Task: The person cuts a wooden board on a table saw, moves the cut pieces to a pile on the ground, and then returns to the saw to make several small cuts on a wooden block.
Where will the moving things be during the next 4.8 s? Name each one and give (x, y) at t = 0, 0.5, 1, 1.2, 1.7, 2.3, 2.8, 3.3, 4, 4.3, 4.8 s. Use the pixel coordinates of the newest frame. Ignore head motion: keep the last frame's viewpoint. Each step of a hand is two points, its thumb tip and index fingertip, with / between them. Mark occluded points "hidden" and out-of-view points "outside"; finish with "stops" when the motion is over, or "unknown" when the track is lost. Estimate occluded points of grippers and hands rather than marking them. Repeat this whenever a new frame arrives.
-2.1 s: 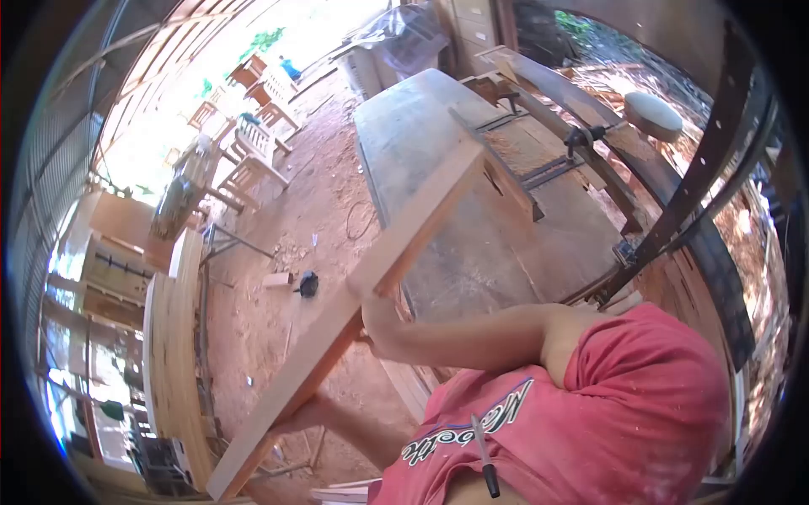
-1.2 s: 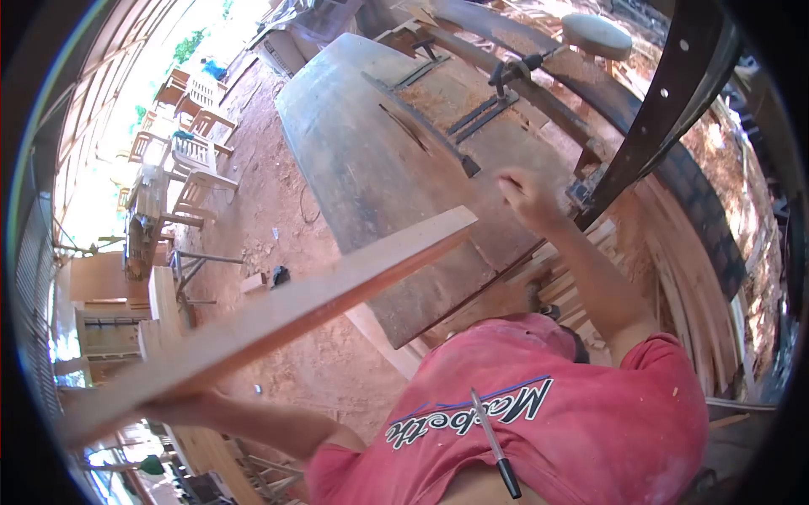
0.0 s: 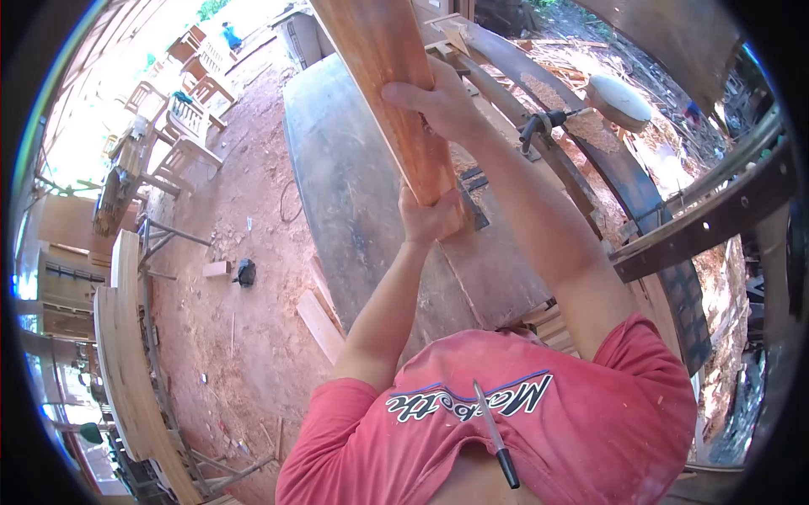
orange-brown wooden board: (394, 82) (424, 105) (428, 105) (423, 109) (420, 117) (415, 108) (415, 90) (415, 71) (391, 57) (373, 55) (300, 119)
left hand: (456, 192)/(428, 170) (462, 181)/(432, 162) (462, 178)/(428, 154) (455, 170)/(426, 149) (446, 156)/(417, 138) (435, 140)/(404, 124) (426, 129)/(402, 118) (422, 122)/(397, 111) (397, 97)/(378, 93) (382, 87)/(371, 84) (339, 197)/(326, 190)
right hand: (383, 92)/(385, 76) (394, 74)/(394, 55) (398, 82)/(401, 64) (393, 73)/(397, 56) (384, 62)/(386, 57) (375, 51)/(377, 46) (374, 42)/(376, 40) (375, 38)/(377, 38) (351, 25)/(350, 25) (334, 22)/(335, 24) (244, 135)/(267, 130)

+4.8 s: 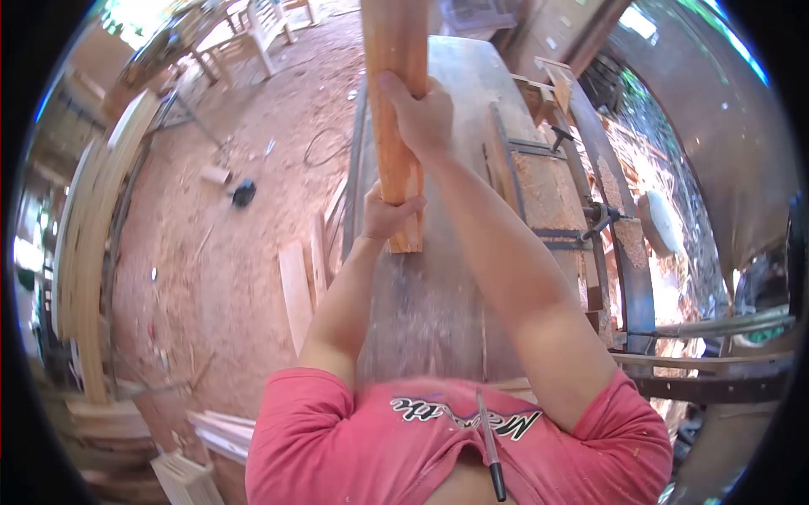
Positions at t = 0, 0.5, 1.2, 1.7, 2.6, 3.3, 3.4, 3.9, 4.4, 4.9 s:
orange-brown wooden board: (397, 82) (422, 160) (414, 198) (320, 280) (356, 484) (268, 455) stops
pale wooden board with knots: (302, 297) (302, 297) (302, 297) (302, 297) (302, 297) (302, 297) (302, 297) (302, 297) (325, 349) (305, 379)
left hand: (422, 196)/(410, 179) (380, 348)/(362, 326) (362, 433)/(361, 426) (333, 492)/(337, 488) outside (332, 494)/(343, 496) (332, 493)/(342, 495) (346, 416)/(349, 420) (342, 408)/(338, 410) (302, 445)/(315, 435)
right hand: (382, 78)/(398, 86) (334, 219)/(368, 197) (384, 292)/(392, 219) (262, 464)/(243, 375) outside (373, 420)/(376, 398) (371, 420)/(373, 397) (373, 420)/(370, 402) (368, 411)/(366, 395) (343, 394)/(351, 391)

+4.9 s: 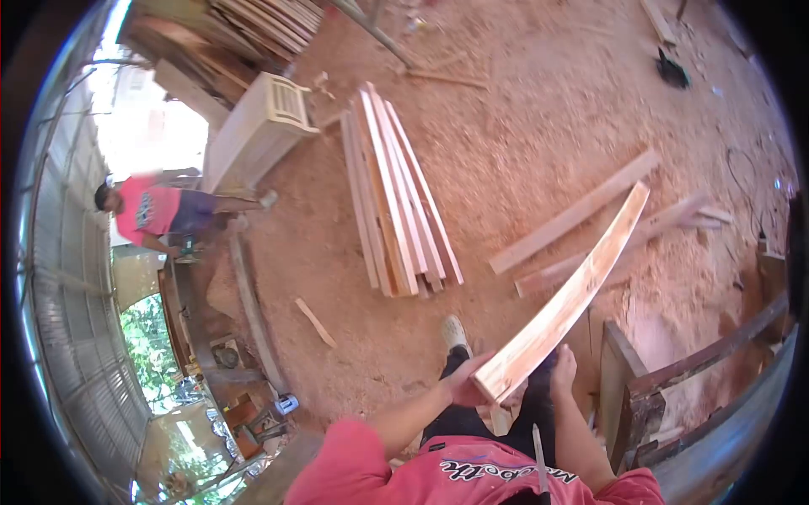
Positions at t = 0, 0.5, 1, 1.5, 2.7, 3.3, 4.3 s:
pale wooden board with knots: (575, 297) (463, 388) (469, 365) (648, 466) hidden hidden hidden
left hand: (490, 350)/(518, 368) (393, 476)/(382, 462) (323, 451)/(329, 422) (371, 449)/(407, 426) unknown
right hand: (560, 345)/(559, 343) (487, 338)/(492, 339) (511, 358)/(514, 347) unknown

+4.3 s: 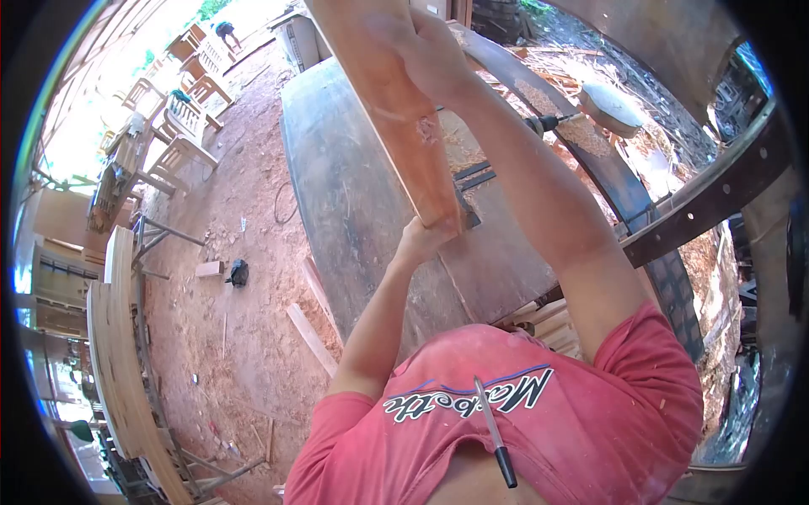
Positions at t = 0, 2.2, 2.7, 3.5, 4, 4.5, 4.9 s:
pale wooden board with knots: (389, 88) hidden hidden (382, 76) (368, 63) (337, 63) (257, 103)

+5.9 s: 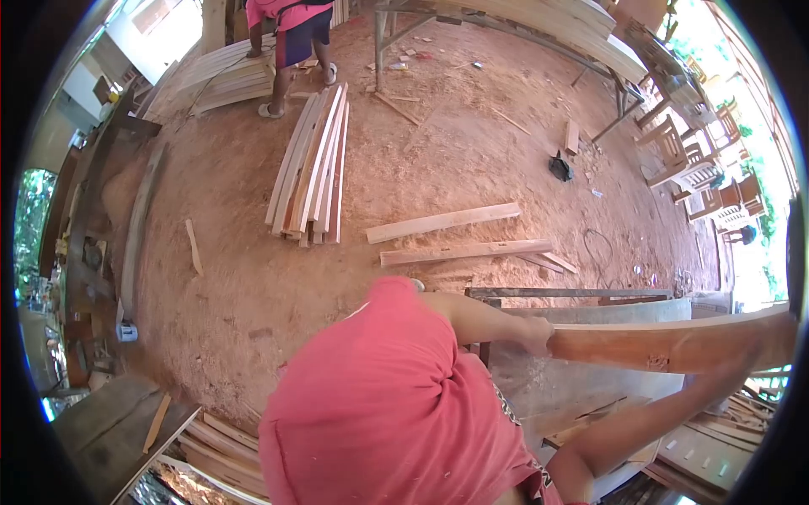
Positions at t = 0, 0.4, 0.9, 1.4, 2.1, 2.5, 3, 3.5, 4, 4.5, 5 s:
pale wooden board with knots: (676, 346) (673, 348) (679, 353) (717, 332) (709, 289) (654, 270) (695, 305) (650, 462) (668, 449) (654, 454) (654, 446)
left hand: (545, 357)/(540, 342) (537, 345)/(538, 344) (482, 265)/(478, 265) (429, 287)/(430, 281) (586, 127)/(618, 107) (574, 49)/(615, 14) unknown
right hand: (757, 341)/(751, 337) (756, 343)/(749, 338) (757, 349)/(751, 342) (759, 336)/(753, 327) (718, 365)/(722, 354) (648, 361)/(641, 345) (653, 488)/(658, 477) (687, 458)/(694, 453) (688, 453)/(692, 449) (678, 462)/(680, 461) (682, 458)/(684, 454)

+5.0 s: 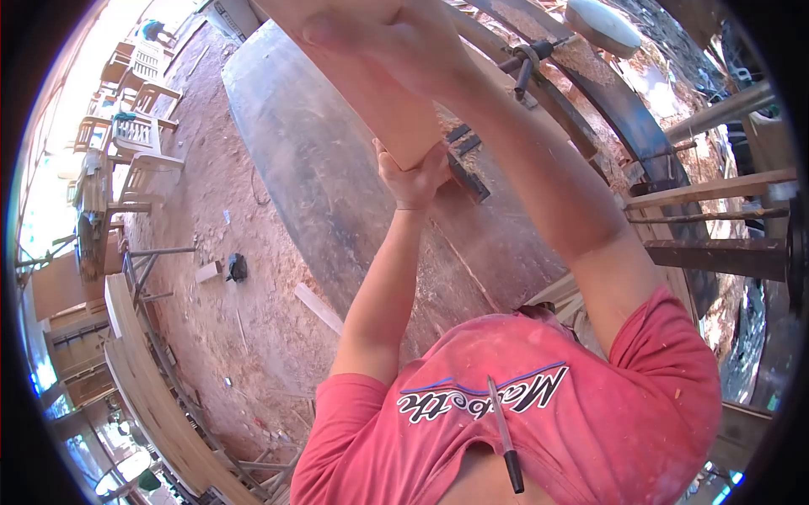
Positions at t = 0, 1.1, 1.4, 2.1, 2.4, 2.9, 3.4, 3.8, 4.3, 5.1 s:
pale wooden board with knots: (367, 63) (344, 60) (337, 51) (313, 24) (297, 16) (235, 35) (111, 102) (122, 138) (346, 428) (422, 464)
left hand: (442, 144)/(413, 135) (407, 105)/(380, 102) (400, 98)/(371, 95) (370, 71)/(347, 70) (352, 55)/(332, 55) (316, 77)/(305, 69) (309, 230)/(291, 216) (348, 308)/(329, 288) (403, 461)/(391, 460) (485, 500)/(491, 493)
right hand: (311, 25)/(315, 4) (278, 8)/outside (279, 9)/outside outside outside (194, 37)/(208, 28) (170, 216)/(173, 185) (231, 279)/(228, 266) (326, 395)/(306, 388) (408, 445)/(416, 438)

